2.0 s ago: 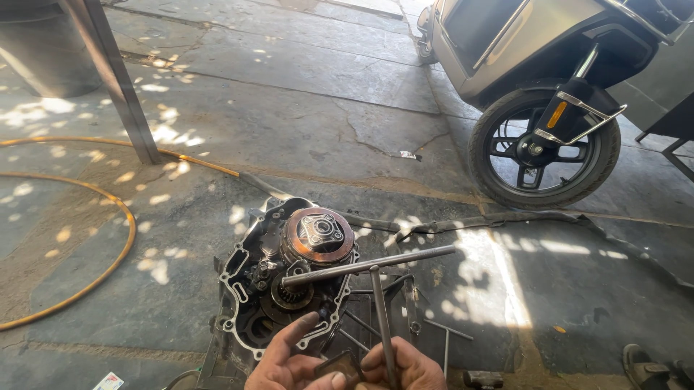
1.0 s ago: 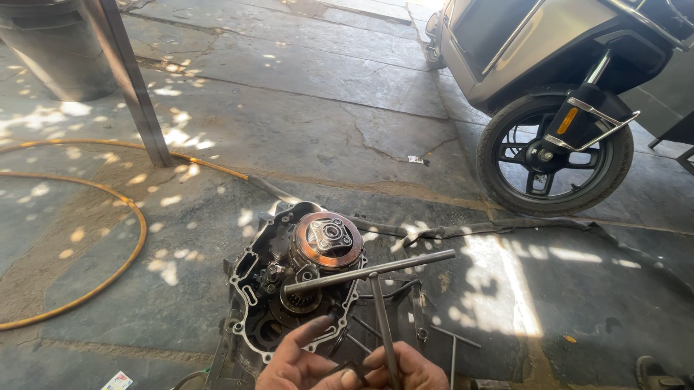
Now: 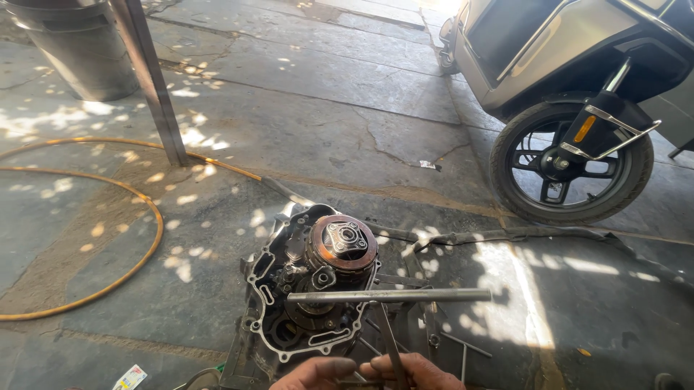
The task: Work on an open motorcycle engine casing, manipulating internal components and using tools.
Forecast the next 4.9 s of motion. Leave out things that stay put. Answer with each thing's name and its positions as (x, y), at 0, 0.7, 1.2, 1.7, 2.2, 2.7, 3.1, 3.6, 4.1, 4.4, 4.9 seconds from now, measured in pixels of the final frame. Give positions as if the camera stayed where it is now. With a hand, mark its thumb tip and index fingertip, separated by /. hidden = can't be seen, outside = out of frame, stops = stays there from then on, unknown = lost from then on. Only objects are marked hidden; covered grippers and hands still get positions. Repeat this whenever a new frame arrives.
steel T-handle socket wrench: (386, 323) (436, 292) (436, 290) (429, 295) (426, 293) (416, 292) (415, 290) (415, 295) (421, 294) (422, 287) (426, 291)
small flat metal scraper blade: (354, 380) (246, 246) hidden hidden hidden hidden hidden hidden hidden (267, 215) (262, 233)
left hand: (310, 362)/(350, 356) (249, 246)/(247, 229) (264, 236)/(276, 232) (269, 239)/(279, 234) (269, 249)/(257, 258) (266, 254)/(253, 263) (266, 257)/(257, 257) (275, 252)/(268, 252) (274, 261)/(262, 264) (264, 212)/(252, 215) (259, 235)/(259, 204)
right hand: (392, 381)/(378, 361) (416, 358)/(419, 328) (417, 356)/(418, 327) (415, 358)/(416, 328) (412, 354)/(414, 328) (404, 355)/(405, 327) (404, 354)/(403, 325) (405, 362)/(402, 329) (412, 359)/(409, 329) (415, 360)/(415, 330) (414, 351)/(414, 328)

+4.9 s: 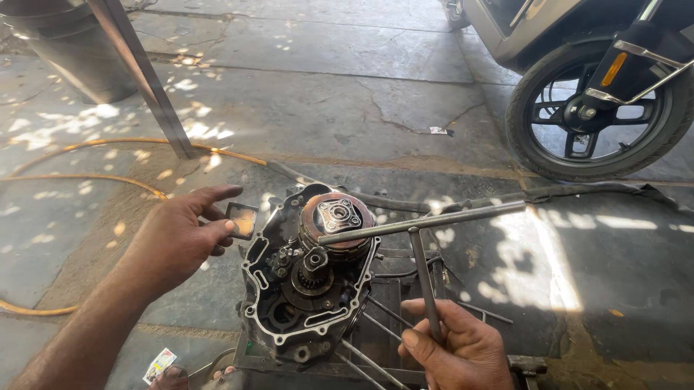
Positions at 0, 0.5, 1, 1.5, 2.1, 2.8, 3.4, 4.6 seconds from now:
steel T-handle socket wrench: (421, 265) (420, 265) (416, 266) (414, 266) (414, 266) (410, 264) stops
small flat metal scraper blade: (241, 220) (237, 226) (243, 224) (248, 228) (248, 231) (251, 237) (257, 240) (238, 240)
left hand: (236, 222)/(235, 190) (236, 230)/(232, 214) (234, 233)/(240, 208) (246, 236)/(251, 214) (247, 231)/(245, 222) (251, 240)/(240, 242) (253, 244)/(246, 249) (251, 245)/(236, 235)

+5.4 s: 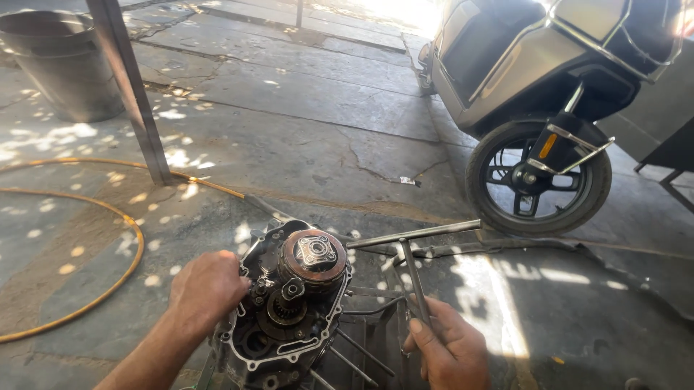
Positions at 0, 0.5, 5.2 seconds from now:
steel T-handle socket wrench: (412, 271) (498, 289) (398, 319)
left hand: (236, 282)/(230, 281) (298, 270)/(293, 266) (254, 325)/(260, 249)
right hand: (414, 320)/(415, 298) (465, 293)/(445, 289) (402, 345)/(401, 323)

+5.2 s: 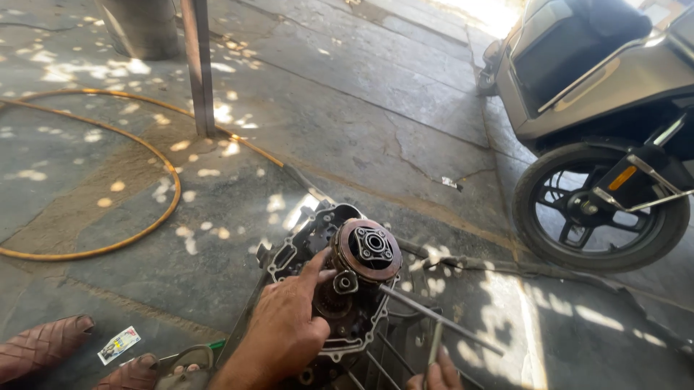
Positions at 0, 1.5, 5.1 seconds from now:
steel T-handle socket wrench: (436, 340) (607, 382) hidden
left hand: (311, 330)/(325, 244) outside (224, 212)/(222, 197)
right hand: (437, 370)/(438, 345) outside/(598, 365) unknown

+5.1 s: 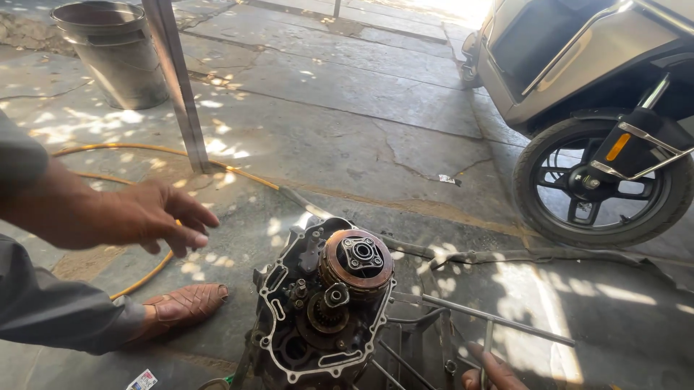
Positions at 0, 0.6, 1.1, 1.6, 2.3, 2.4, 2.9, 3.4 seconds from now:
left hand: (208, 244)/(208, 229) (254, 294)/(267, 284) (262, 294)/(275, 292) (258, 300)/(269, 299) (261, 297)/(273, 299) stops

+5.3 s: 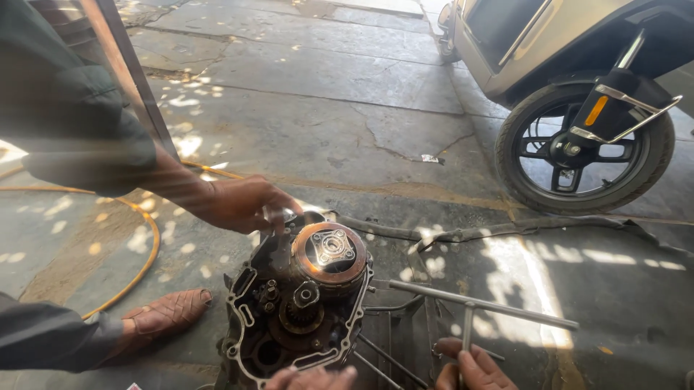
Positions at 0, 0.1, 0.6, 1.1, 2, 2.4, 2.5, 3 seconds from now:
steel T-handle socket wrench: (467, 327) (471, 331) (459, 327) (462, 326) (487, 333) (521, 345) (528, 345) (520, 338)
left hand: (320, 330)/(325, 310) (285, 262)/(307, 249) (280, 274)/(297, 257) outside/(327, 382) (252, 327)/(227, 313) (248, 324)/(231, 315) (248, 322)/(230, 318) (245, 323)/(222, 320)
right hand: (463, 358)/(440, 348) (464, 361)/(443, 352) (458, 349)/(439, 349) (463, 341)/(439, 345) (489, 342)/(464, 337) (526, 345)/(503, 343) (533, 341)/(511, 341) (532, 341)/(504, 331)

